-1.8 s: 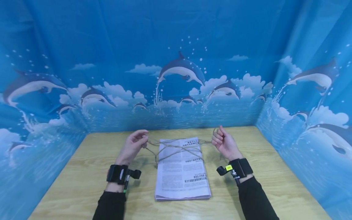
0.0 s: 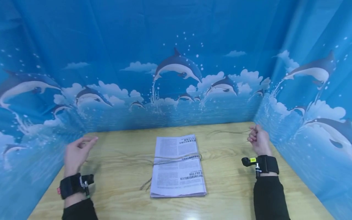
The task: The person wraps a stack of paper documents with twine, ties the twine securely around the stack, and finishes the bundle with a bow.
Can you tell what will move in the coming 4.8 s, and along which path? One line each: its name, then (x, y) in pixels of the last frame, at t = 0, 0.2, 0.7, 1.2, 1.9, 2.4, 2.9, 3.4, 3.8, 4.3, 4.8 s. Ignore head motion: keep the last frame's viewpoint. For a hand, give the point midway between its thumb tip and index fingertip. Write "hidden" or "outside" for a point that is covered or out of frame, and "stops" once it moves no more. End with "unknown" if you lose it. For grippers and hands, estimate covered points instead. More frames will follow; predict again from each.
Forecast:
left hand: (96, 140) (112, 154) (149, 158) (142, 153) unknown
right hand: (250, 125) (238, 137) (223, 140) (199, 153) (196, 154) (201, 149) (207, 151) (204, 144) (204, 148) (201, 141) (193, 151)

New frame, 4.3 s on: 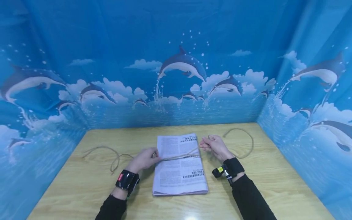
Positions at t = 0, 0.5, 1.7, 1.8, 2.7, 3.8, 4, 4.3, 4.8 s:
stack of printed papers: (179, 166) (179, 166) (180, 166) (180, 166) (183, 166) (183, 160) stops
length of brown twine: (179, 157) (180, 157) (181, 154) (182, 155) (182, 156) (184, 153) stops
left hand: (159, 160) (160, 165) (164, 169) (164, 169) (168, 177) (176, 177) (171, 178) (159, 174) (152, 160)
right hand: (204, 140) (196, 151) (183, 143) (184, 144) (198, 146) (200, 149) (200, 147) (202, 147) (205, 150)

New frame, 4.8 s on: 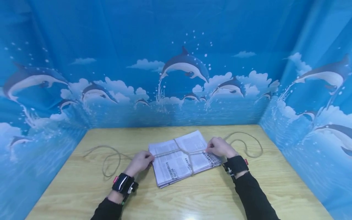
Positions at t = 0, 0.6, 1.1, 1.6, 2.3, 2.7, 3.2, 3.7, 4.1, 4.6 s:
stack of printed papers: (184, 158) (183, 158) (183, 158) (183, 159) (182, 160) (182, 160) (183, 161) (181, 155) (178, 152) (184, 146)
length of brown twine: (185, 152) (184, 152) (184, 152) (184, 153) (183, 154) (183, 154) (183, 154) (185, 150) (183, 146) (182, 144)
left hand: (152, 161) (148, 159) (149, 163) (151, 163) (151, 161) (152, 162) (154, 161) (152, 150) (149, 146) (148, 146)
right hand: (206, 152) (208, 149) (208, 148) (207, 151) (206, 151) (206, 152) (207, 151) (206, 150) (205, 146) (210, 141)

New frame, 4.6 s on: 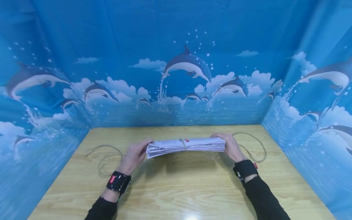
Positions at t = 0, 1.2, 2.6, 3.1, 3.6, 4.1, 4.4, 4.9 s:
stack of printed papers: (185, 146) (189, 164) stops
length of brown twine: (184, 144) (184, 161) stops
left hand: (150, 145) (151, 165) (153, 161) (146, 149) (161, 136) (156, 123) (166, 106) (196, 94)
right hand: (212, 141) (218, 154) (215, 141) (216, 135) (199, 131) (221, 118) (237, 114) (249, 113)

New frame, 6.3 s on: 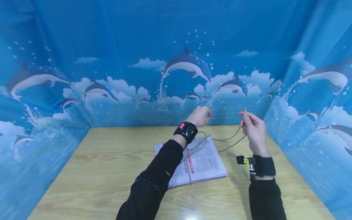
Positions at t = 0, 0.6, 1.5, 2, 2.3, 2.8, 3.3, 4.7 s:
length of brown twine: (187, 160) (188, 158) (190, 162) (193, 155) (189, 156) stops
left hand: (208, 121) (183, 143) (206, 141) (198, 154) (191, 152) (192, 146) (199, 129) (166, 121)
right hand: (241, 113) (238, 114) (234, 116) (243, 111) (242, 112) (219, 121) (215, 125) (215, 129)

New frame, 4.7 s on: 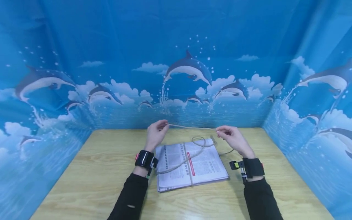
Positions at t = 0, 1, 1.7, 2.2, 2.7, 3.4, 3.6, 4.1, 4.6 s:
left hand: (167, 123) (104, 134) (150, 128) (159, 159) (167, 158) (174, 156) (176, 157) (181, 160) (182, 159)
right hand: (216, 131) (203, 148) (202, 153) (201, 152) (199, 157) (195, 156) (195, 155) (194, 157) (191, 162)

